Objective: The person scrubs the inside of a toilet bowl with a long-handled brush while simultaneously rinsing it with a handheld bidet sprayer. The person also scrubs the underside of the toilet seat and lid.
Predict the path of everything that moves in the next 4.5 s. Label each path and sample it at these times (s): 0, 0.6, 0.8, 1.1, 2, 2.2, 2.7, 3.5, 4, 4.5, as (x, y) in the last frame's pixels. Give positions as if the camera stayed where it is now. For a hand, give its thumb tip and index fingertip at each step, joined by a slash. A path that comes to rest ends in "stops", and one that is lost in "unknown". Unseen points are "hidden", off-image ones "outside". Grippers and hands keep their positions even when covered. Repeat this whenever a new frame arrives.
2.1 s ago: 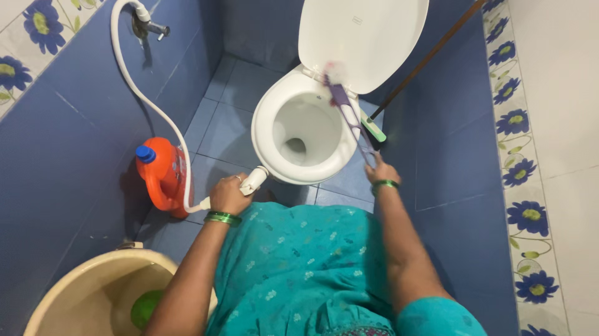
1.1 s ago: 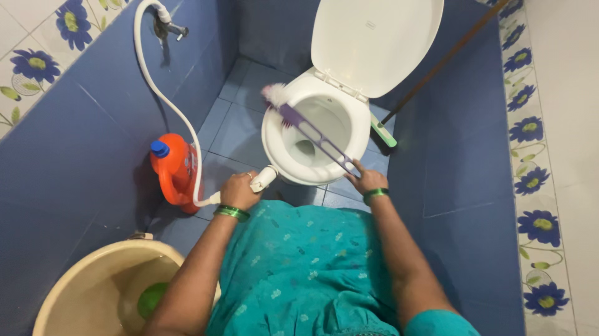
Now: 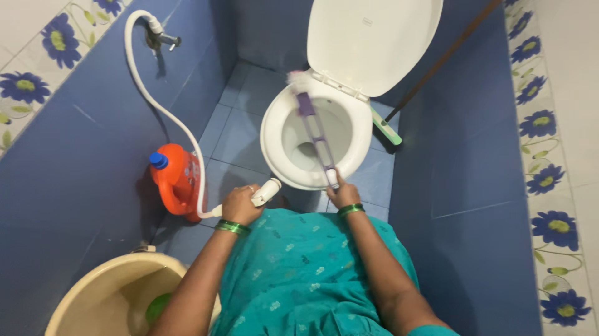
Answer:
purple long-handled toilet brush: (314, 126) (341, 121) (297, 131) (310, 123) (326, 125) (291, 139) (312, 127) (297, 164) (311, 150) (326, 119)
white bidet sprayer with hose: (265, 193) (263, 193) (262, 194) (263, 193) (251, 180) (234, 172) (219, 169) (229, 172) (233, 174) (236, 177)
left hand: (268, 197)/(259, 195) (265, 198)/(258, 195) (267, 199)/(258, 196) (268, 197)/(259, 195) (257, 182)/(245, 178) (246, 173)/(233, 174) (233, 169)/(222, 173) (241, 173)/(229, 177) (244, 176)/(231, 180) (247, 179)/(232, 180)
right hand: (328, 189)/(337, 167) (338, 184)/(352, 164) (326, 193)/(330, 169) (336, 186)/(341, 164) (336, 190)/(345, 167) (330, 201)/(329, 176) (331, 190)/(337, 166) (363, 202)/(352, 182) (365, 201)/(357, 178) (370, 175)/(366, 155)

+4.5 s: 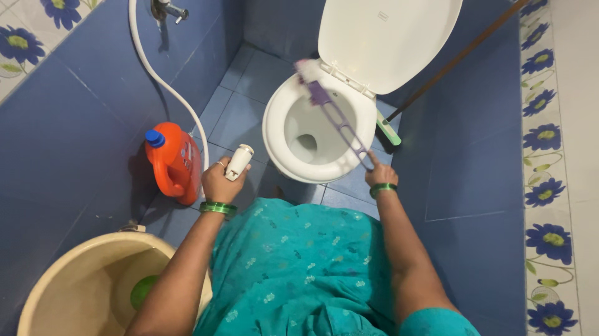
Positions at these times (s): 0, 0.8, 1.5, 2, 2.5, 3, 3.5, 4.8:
purple long-handled toilet brush: (332, 112) (319, 175) (319, 121) (357, 120) (308, 120) (300, 126) (350, 116) (334, 114)
white bidet sprayer with hose: (238, 163) (241, 165) (244, 165) (244, 168) (245, 167) (248, 169) stops
right hand: (371, 172)/(369, 152) (386, 217)/(374, 199) (330, 181)/(344, 166) (347, 174)/(365, 167) (329, 179)/(339, 163) (323, 186)/(333, 169) (343, 173)/(360, 162) (336, 172)/(349, 160)

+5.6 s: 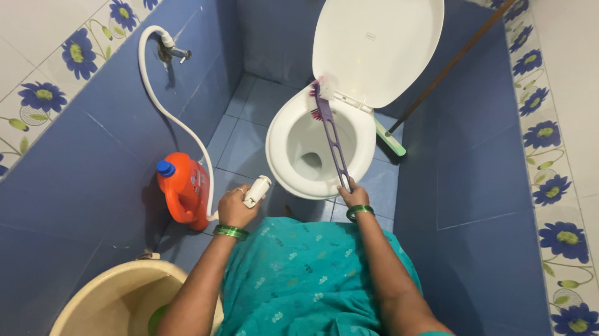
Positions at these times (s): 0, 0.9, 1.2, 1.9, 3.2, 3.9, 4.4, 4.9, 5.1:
purple long-handled toilet brush: (331, 133) (297, 151) (322, 129) (306, 133) (297, 144) (290, 152) (309, 137) (346, 126) (310, 139)
right hand: (337, 187)/(348, 177) (340, 202)/(345, 185) (340, 185)/(349, 170) (338, 186)/(344, 171) (336, 196)/(341, 178) (335, 199)/(337, 181) (335, 193)/(342, 177) (349, 183)/(363, 172) (333, 198)/(342, 181)

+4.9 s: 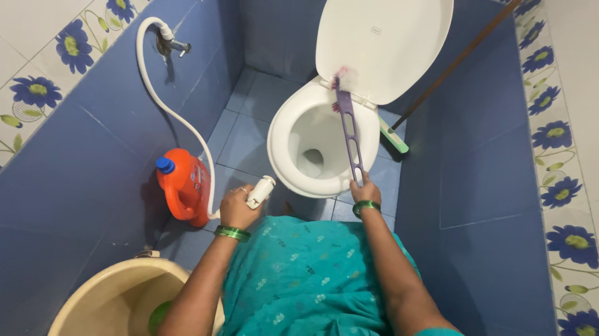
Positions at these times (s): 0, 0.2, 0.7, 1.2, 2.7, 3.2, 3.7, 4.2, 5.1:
purple long-handled toilet brush: (349, 124) (313, 137) (370, 127) (366, 177) (303, 138) (332, 123) (322, 128) (299, 142) (342, 130)
white bidet sprayer with hose: (260, 192) (261, 194) (258, 193) (260, 193) (260, 169) stops
left hand: (266, 196)/(256, 191) (267, 198)/(258, 195) (265, 197)/(254, 194) (267, 196)/(256, 193) (269, 173)/(257, 168) stops
right hand: (351, 182)/(365, 171) (334, 197)/(344, 180) (381, 184)/(393, 171) (398, 232)/(404, 211) (332, 189)/(344, 177) (342, 178)/(354, 170) (347, 180)/(357, 169) (339, 190)/(347, 175) (355, 187)/(369, 178)

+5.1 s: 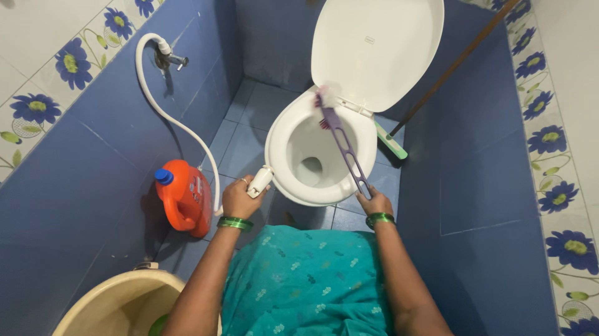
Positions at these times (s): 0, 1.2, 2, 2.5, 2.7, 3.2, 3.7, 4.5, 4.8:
purple long-handled toilet brush: (341, 139) (298, 150) (382, 211) (321, 187) (315, 146) (296, 153) (294, 154) (290, 151) (340, 131)
right hand: (356, 196)/(371, 186) (341, 197)/(348, 182) (423, 269)/(430, 247) (380, 227)/(382, 208) (353, 199)/(361, 184) (337, 208)/(345, 192) (333, 209)/(341, 194) (327, 203)/(339, 190) (350, 186)/(365, 181)

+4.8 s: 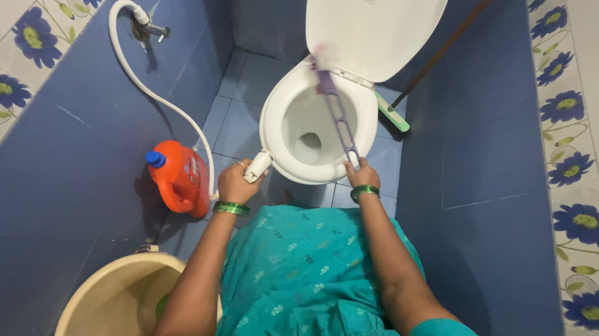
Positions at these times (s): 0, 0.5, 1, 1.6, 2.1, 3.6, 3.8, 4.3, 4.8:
purple long-handled toilet brush: (335, 105) (283, 130) (310, 119) (347, 111) (327, 113) (340, 175) (319, 145) (301, 156) (340, 106)
right hand: (345, 163)/(360, 157) (325, 181)/(335, 166) (332, 178)/(345, 168) (350, 170)/(366, 165) (343, 172)/(355, 164) (391, 222)/(397, 203) (370, 188)/(376, 171) (360, 193)/(365, 175) (351, 163)/(364, 156)

